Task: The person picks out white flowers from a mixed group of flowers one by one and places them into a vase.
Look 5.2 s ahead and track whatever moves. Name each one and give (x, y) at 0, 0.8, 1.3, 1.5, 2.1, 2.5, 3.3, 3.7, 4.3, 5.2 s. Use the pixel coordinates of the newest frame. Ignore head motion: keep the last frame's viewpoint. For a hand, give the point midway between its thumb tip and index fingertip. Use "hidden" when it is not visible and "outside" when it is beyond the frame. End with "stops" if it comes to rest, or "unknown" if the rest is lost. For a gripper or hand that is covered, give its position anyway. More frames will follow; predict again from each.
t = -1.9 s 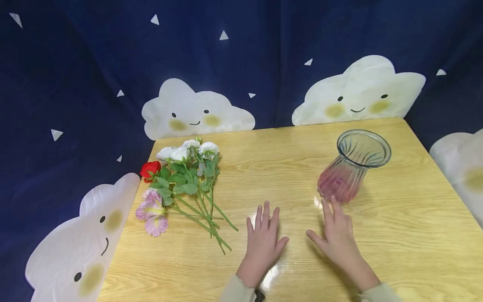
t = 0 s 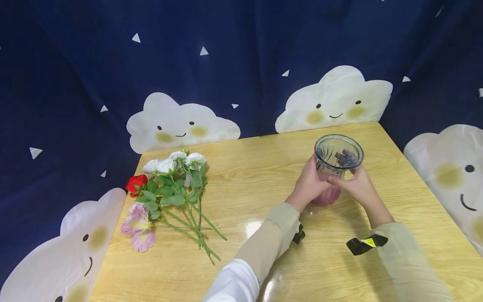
pink and grey ribbed glass vase: (333, 170) (322, 179) (301, 191) (297, 194) (291, 197) stops
white rose with broad leaves: (178, 188) (178, 188) (178, 188) (178, 188) (178, 188) (178, 188) (178, 188) (179, 189) (185, 185) (195, 156)
left hand: (331, 165) (321, 175) (302, 187) (298, 191) (280, 195) (244, 196) (204, 207) (194, 217) (197, 214) (205, 187)
right hand: (339, 163) (327, 170) (307, 184) (303, 187) (298, 190) stops

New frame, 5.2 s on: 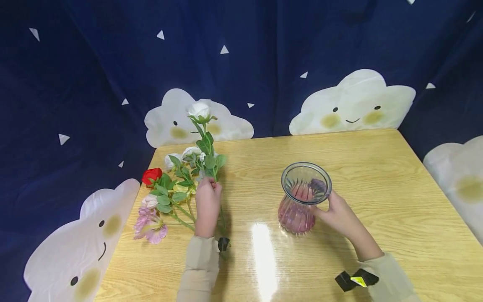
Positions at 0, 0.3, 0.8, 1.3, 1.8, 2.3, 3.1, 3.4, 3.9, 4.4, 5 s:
white rose with broad leaves: (209, 152) (218, 140) (233, 114) (249, 92) (268, 100) (295, 117) (309, 136) (308, 161) stops
left hand: (218, 183) (226, 173) (243, 154) (261, 147) (283, 150) (297, 162) (302, 173) (297, 173) (273, 171) (247, 180) (215, 193)

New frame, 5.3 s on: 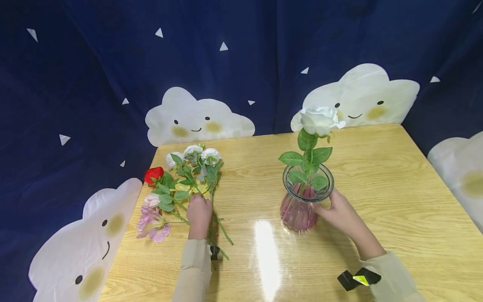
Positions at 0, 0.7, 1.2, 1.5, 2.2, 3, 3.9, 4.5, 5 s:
white rose with long stem: (190, 178) (193, 178) (192, 173) (194, 160) (214, 128) (261, 98) (300, 87) (309, 96) (305, 134)
left hand: (207, 200) (207, 206) (206, 204) (209, 193) (229, 173) (264, 156) (293, 147) (306, 158) (304, 168)

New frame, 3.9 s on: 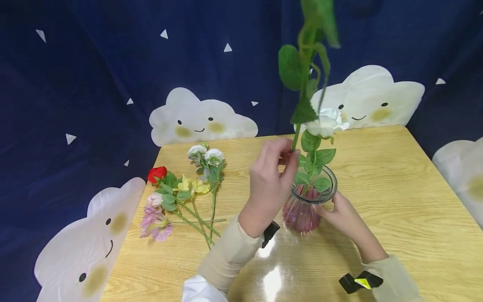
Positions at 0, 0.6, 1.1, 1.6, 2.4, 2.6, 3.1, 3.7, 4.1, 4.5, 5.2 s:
white rose with long stem: (304, 88) (312, 97) (308, 136) (294, 148) stops
left hand: (296, 148) (309, 159) (307, 169) (295, 174) (257, 180) (251, 183) (236, 191) (223, 200) (215, 205) (214, 215) (218, 213)

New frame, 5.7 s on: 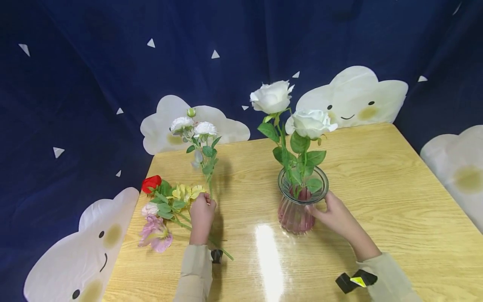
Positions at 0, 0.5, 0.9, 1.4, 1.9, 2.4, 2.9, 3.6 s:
white flower spray with two blooms and a bud: (206, 163) (207, 139) (220, 121) (232, 103) (259, 89) (300, 96) (315, 116) (325, 152)
left hand: (214, 200) (221, 181) (233, 170) (250, 164) (274, 158) (307, 162) (311, 169) (303, 174)

